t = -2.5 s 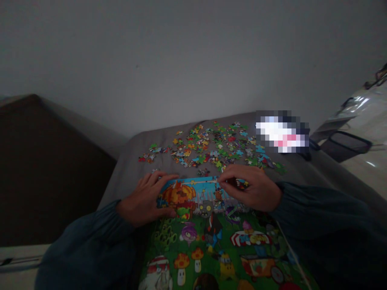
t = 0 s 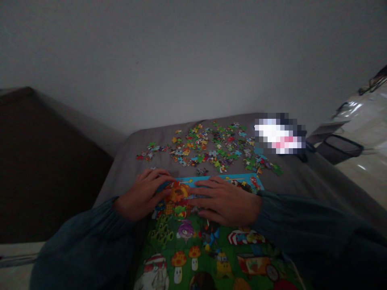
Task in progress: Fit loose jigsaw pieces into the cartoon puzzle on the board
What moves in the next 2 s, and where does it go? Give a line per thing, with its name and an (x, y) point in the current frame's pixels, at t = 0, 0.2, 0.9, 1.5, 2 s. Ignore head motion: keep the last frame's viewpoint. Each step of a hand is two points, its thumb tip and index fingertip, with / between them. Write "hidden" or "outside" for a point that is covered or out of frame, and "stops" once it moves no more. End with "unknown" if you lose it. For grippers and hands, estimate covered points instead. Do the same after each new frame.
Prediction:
left hand: (171, 189)/(176, 183) (169, 191)/(175, 179) (177, 194)/(183, 174) (170, 185)/(176, 168) (169, 179)/(179, 167)
right hand: (199, 215)/(187, 204) (199, 218)/(187, 203) (201, 217)/(190, 191) (251, 141)/(244, 134) (230, 152)/(223, 141)

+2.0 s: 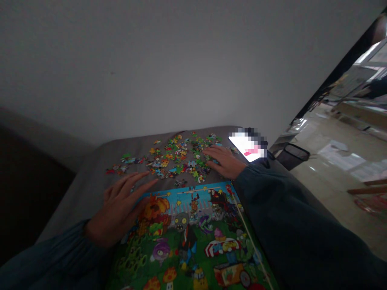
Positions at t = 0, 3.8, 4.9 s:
orange jigsaw piece: hidden (160, 159) (150, 216)
left hand: (144, 196)/(157, 181) (157, 160)/(157, 152) (142, 228)/(150, 221)
right hand: (208, 163)/(201, 153) (198, 169)/(193, 169) (199, 173)/(194, 173)

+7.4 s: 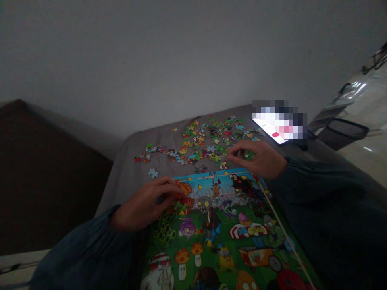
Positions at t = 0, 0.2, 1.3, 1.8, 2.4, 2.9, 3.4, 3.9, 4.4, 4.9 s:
off-white jigsaw piece: (223, 157) (223, 158) (209, 202) (206, 202) (196, 198) (167, 284) (163, 278) stops
left hand: (177, 197)/(187, 197) (178, 199)/(184, 196) (174, 200)/(186, 183) (183, 195)/(193, 181) (184, 200)/(192, 202) (158, 284)/(169, 277) outside/(166, 262) outside/(158, 239) outside/(174, 221) (163, 165)/(166, 154)
right hand: (229, 158)/(229, 158) (229, 159)/(229, 159) (219, 197)/(214, 201) (216, 204)/(215, 205) (213, 215)/(203, 212) (216, 200)/(210, 200) stops

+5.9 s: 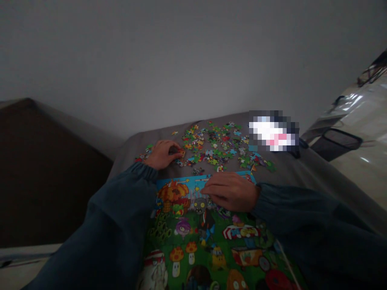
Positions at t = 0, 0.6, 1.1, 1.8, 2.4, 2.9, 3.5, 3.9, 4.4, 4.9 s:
red and yellow jigsaw piece: (182, 152) (183, 225) (184, 222) (181, 204) (171, 186) (145, 155) (136, 159) hidden hidden hidden
left hand: (183, 153)/(180, 150) (180, 221)/(189, 223) (181, 225)/(190, 220) (182, 205)/(186, 201) (173, 188)/(177, 178) (146, 157)/(147, 145) (134, 153)/(133, 151) (151, 163)/(153, 159) (181, 162)/(184, 153) (180, 162)/(180, 159)

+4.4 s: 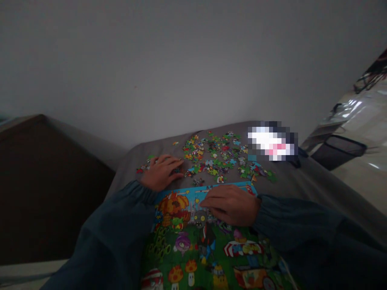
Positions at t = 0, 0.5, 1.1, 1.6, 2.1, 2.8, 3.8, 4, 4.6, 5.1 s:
yellow petal-patterned jigsaw piece: hidden hidden hidden (201, 156) (200, 153) (197, 149) (193, 145) (191, 145) hidden hidden
left hand: (182, 173)/(184, 163) (181, 172)/(181, 170) (188, 153)/(188, 150) (205, 156)/(202, 154) (203, 158)/(200, 156) (202, 151)/(197, 154) (196, 149)/(193, 146) (195, 149)/(190, 146) (189, 146)/(188, 143) (190, 149)/(191, 145)

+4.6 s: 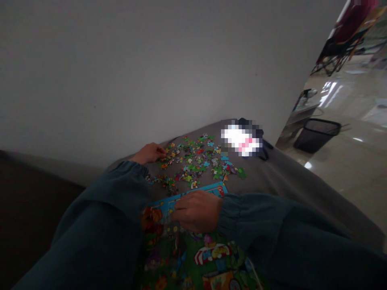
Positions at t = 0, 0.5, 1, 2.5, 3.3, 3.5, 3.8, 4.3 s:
yellow petal-patterned jigsaw piece: hidden hidden hidden (153, 174) (172, 221) (172, 219) (170, 222) (166, 217)
yellow sunflower jigsaw piece: hidden (165, 156) (166, 157) (149, 173) (156, 218) (164, 228) (159, 229) (161, 218)
left hand: (166, 156)/(166, 153) (167, 160)/(168, 155) (169, 159)/(169, 154) (151, 176)/(151, 177) (156, 229)/(165, 222) (158, 232)/(165, 231) (157, 231)/(159, 229) (157, 223)/(168, 200)
right hand: (176, 218)/(177, 220) (175, 218)/(177, 223) (180, 221)/(177, 227) (176, 220)/(170, 216) (172, 225)/(167, 219) (170, 223)/(169, 219) (169, 224)/(170, 224) (169, 219)/(165, 215)

